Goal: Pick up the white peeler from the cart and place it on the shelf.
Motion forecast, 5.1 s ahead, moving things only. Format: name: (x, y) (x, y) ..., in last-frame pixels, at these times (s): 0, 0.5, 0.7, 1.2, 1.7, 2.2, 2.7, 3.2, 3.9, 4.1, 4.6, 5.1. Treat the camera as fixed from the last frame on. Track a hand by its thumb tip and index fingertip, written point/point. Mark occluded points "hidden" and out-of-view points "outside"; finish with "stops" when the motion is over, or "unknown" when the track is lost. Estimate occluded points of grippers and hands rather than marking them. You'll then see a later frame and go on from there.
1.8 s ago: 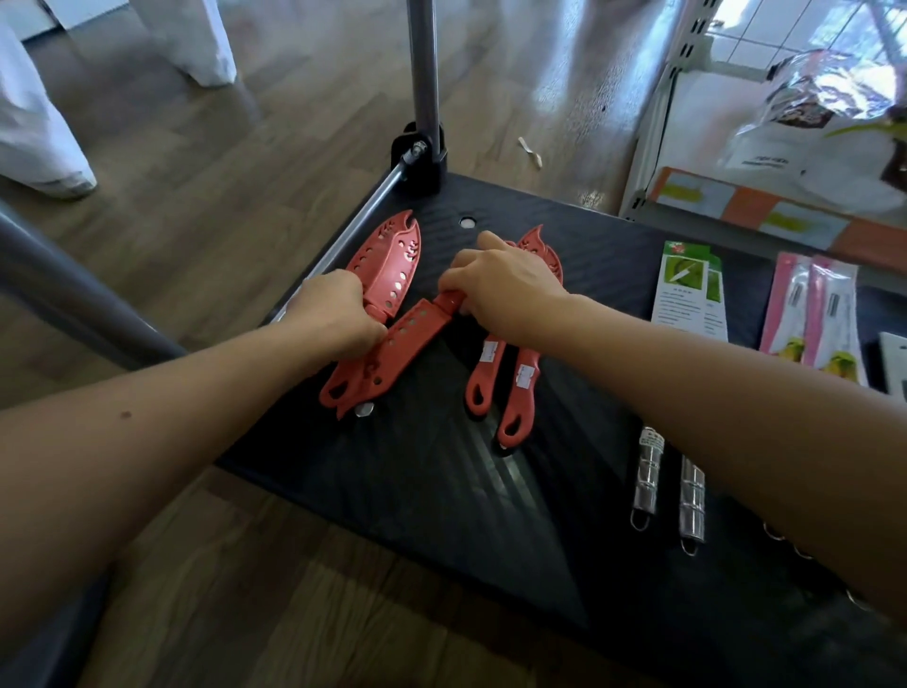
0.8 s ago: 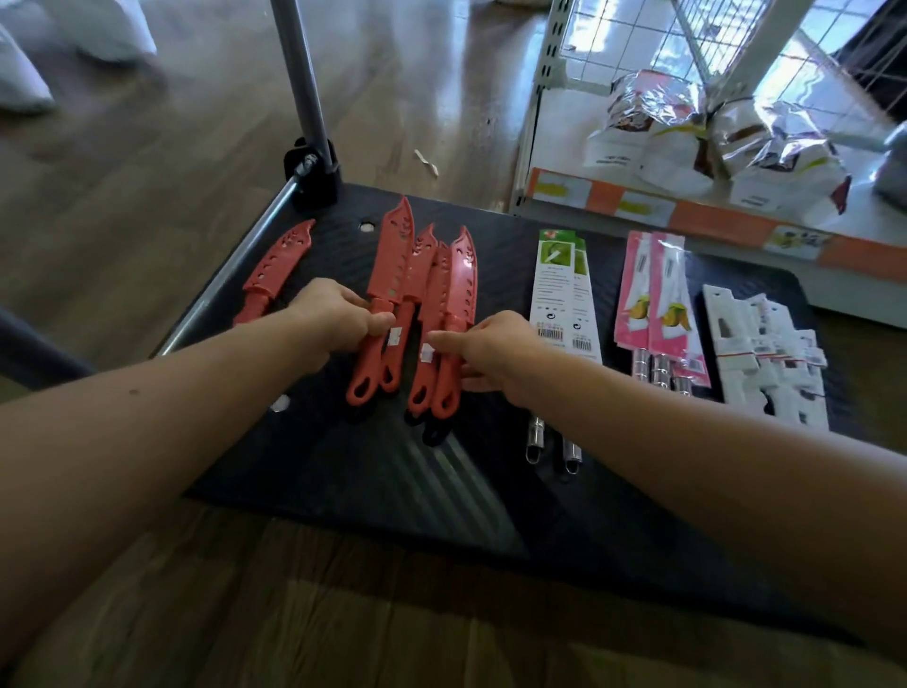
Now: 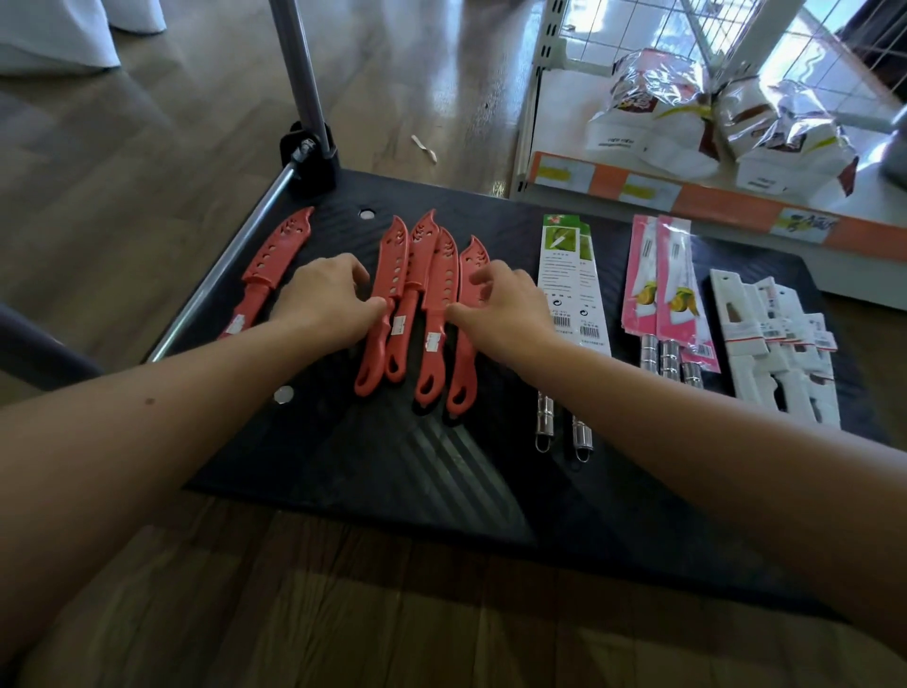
red sheathed knife: (383, 305) (399, 256) stops
red sheathed knife: (259, 284) (266, 263) (260, 275) (291, 288) (381, 271) (414, 295) (413, 283) stops
white sheathed peeler knife: (743, 352) (743, 352) (743, 352) (743, 352) (743, 352) (743, 352) (743, 352) (743, 352) (748, 361) (759, 365) (775, 340) (730, 212)
white sheathed peeler knife: (791, 355) (791, 355) (791, 355) (791, 355) (791, 355) (791, 355) (791, 355) (791, 355) (782, 370) (799, 372) (817, 354) (788, 249)
left hand: (390, 294)/(368, 276) (311, 320)/(270, 283) (291, 326)/(249, 291) (273, 321)/(294, 314) (375, 312)/(390, 297) (425, 326)/(426, 307) (630, 309)/(624, 289) (803, 368)/(757, 352) (780, 408)/(742, 377) (787, 410)/(741, 384) (784, 382)/(771, 371) (739, 246)/(735, 244)
right hand: (446, 300)/(470, 271) (369, 321)/(366, 281) (351, 322)/(347, 282) (397, 309)/(394, 287) (445, 307)/(439, 285) (467, 321)/(460, 302) (654, 311)/(644, 292) (847, 361)/(844, 353) (769, 387)/(790, 407) (787, 385)/(799, 393) (816, 371)/(811, 375) (791, 263)/(777, 269)

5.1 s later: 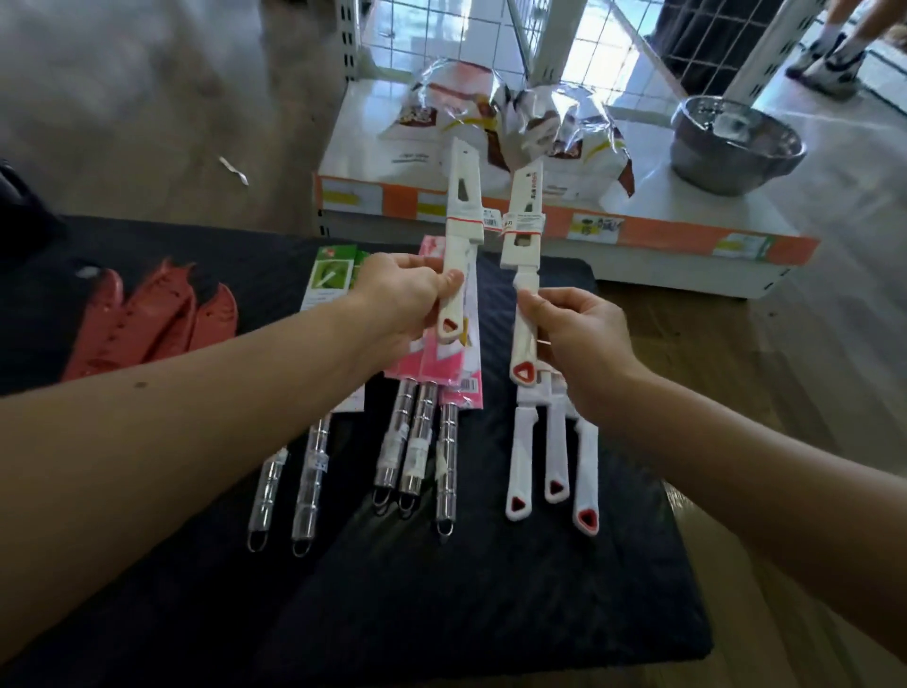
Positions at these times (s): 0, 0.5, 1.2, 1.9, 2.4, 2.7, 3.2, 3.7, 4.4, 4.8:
white sheathed peeler knife: (459, 241) (324, 38) hidden hidden hidden hidden hidden hidden hidden hidden
white sheathed peeler knife: (526, 272) (421, 101) hidden hidden hidden hidden hidden hidden hidden hidden
left hand: (464, 279)/(463, 276) (336, 81)/(328, 65) unknown
right hand: (518, 290)/(515, 295) (395, 98)/(408, 127) unknown

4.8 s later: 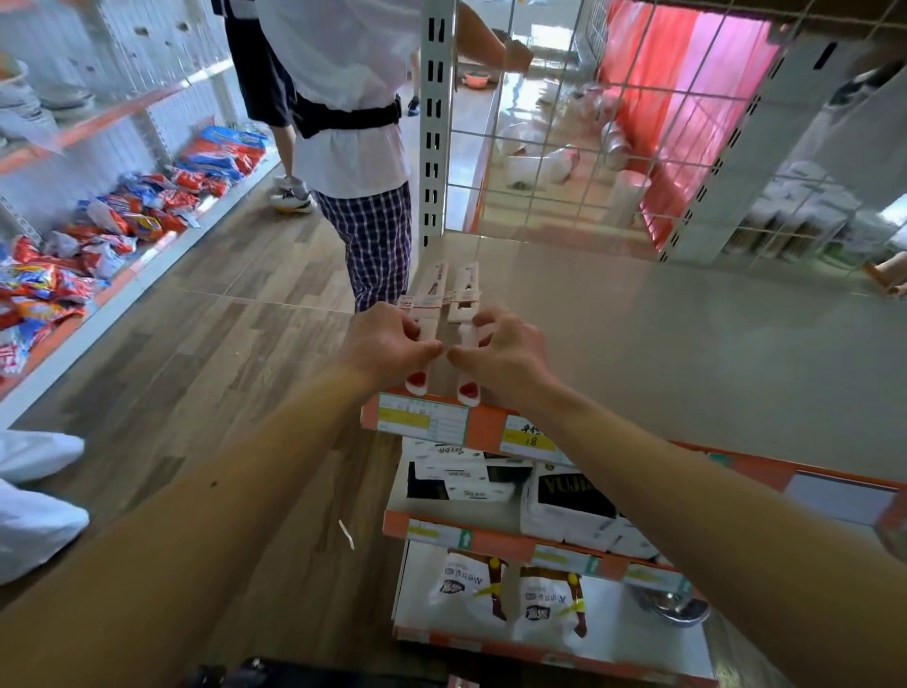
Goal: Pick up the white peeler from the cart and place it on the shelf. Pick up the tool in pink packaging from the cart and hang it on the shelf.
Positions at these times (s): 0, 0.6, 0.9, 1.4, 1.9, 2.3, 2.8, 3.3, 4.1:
left hand: (442, 333)/(422, 354) (447, 337)/(435, 344) (448, 333)/(431, 338) (442, 336)/(426, 341) (417, 358)/(401, 329) (379, 400)/(369, 372) (393, 622)/(392, 562) outside outside
right hand: (445, 344)/(467, 312) (433, 340)/(459, 317) (438, 335)/(465, 311) (451, 342)/(462, 330) (469, 355)/(477, 343) (507, 404)/(510, 369) (534, 660)/(529, 629) outside outside

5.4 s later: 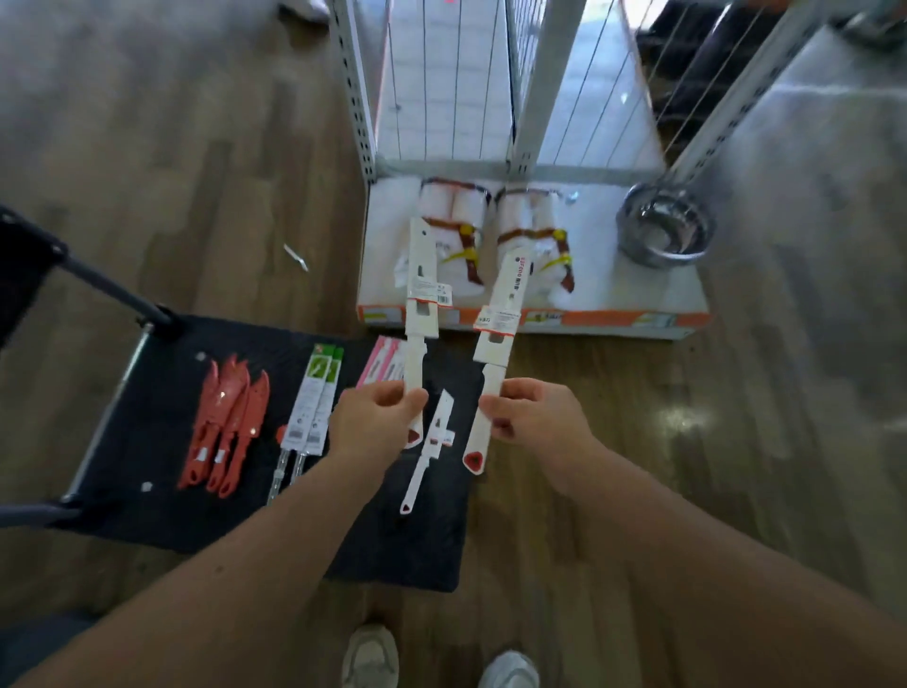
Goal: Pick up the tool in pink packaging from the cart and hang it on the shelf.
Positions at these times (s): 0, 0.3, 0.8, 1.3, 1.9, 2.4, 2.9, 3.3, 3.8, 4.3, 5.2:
white sheathed peeler knife: (418, 335) outside hidden hidden hidden hidden outside outside outside stops
white sheathed peeler knife: (496, 362) outside hidden hidden hidden hidden hidden hidden hidden hidden hidden
left hand: (424, 385)/(430, 384) (483, 115)/(477, 123) unknown
right hand: (479, 398)/(478, 394) (619, 149)/(591, 147) unknown

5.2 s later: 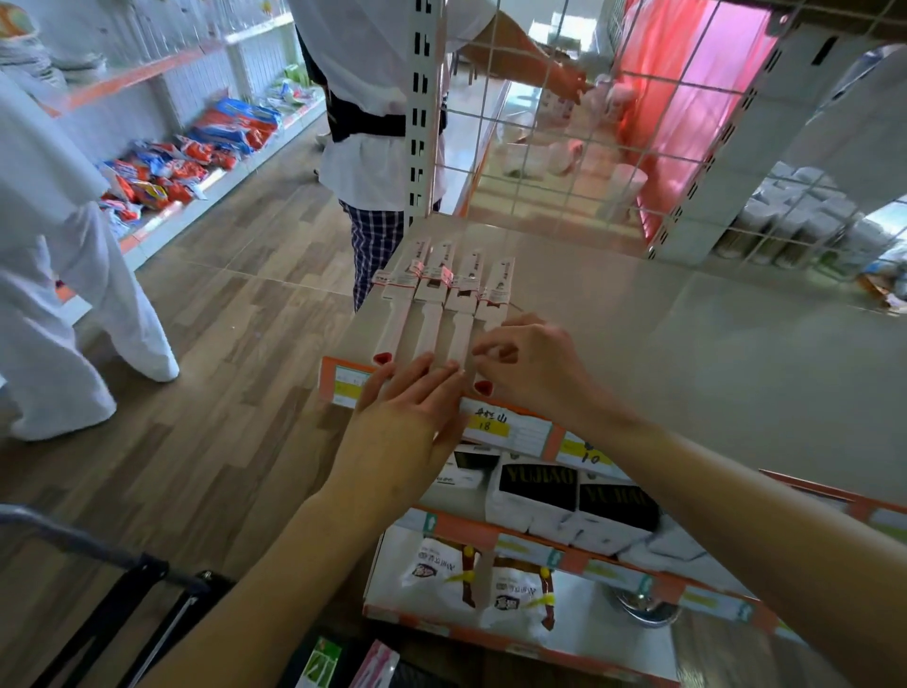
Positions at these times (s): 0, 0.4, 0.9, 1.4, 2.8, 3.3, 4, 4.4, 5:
metal tool in pink packaging: (370, 668) (370, 668) (370, 668) (370, 668) (370, 668) (370, 668) outside stops
left hand: (463, 413)/(456, 388) (453, 415)/(457, 392) (451, 424)/(441, 390) (443, 437)/(412, 401) outside outside outside outside outside
right hand: (477, 354)/(469, 347) (477, 362)/(474, 356) (483, 358)/(477, 342) (487, 365)/(479, 347) outside outside outside outside outside

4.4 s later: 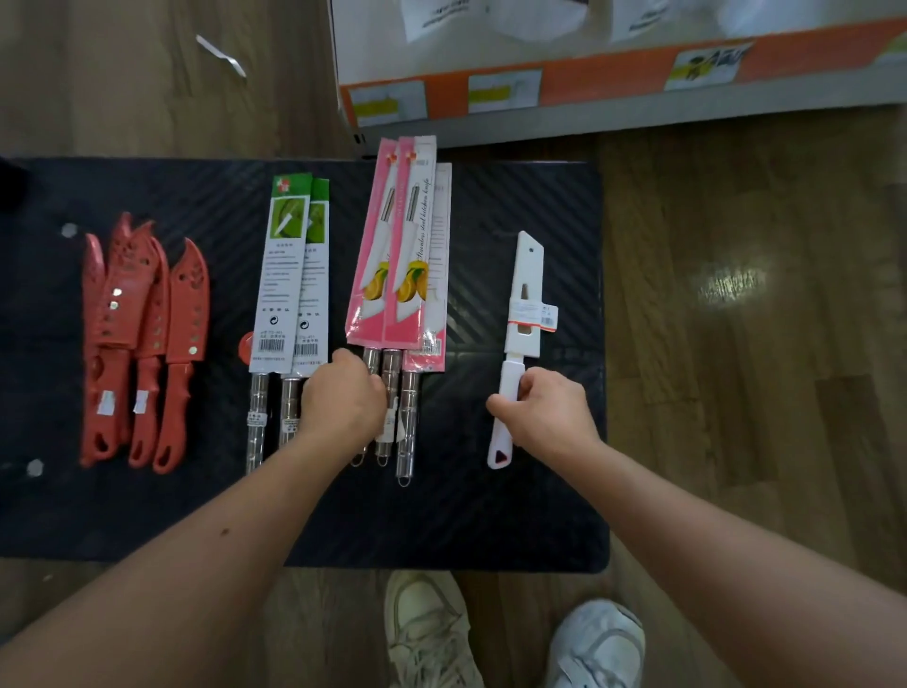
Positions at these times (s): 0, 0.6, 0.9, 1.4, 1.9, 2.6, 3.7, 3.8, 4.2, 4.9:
white sheathed peeler knife: (516, 352) (553, 293) hidden hidden hidden hidden hidden hidden hidden hidden
metal tool in pink packaging: (371, 305) (367, 262) (327, 133) hidden hidden hidden hidden hidden hidden hidden
left hand: (368, 371)/(355, 380) (375, 338)/(383, 340) (253, 53)/(310, 69) unknown
right hand: (490, 394)/(502, 401) (508, 371)/(532, 370) unknown

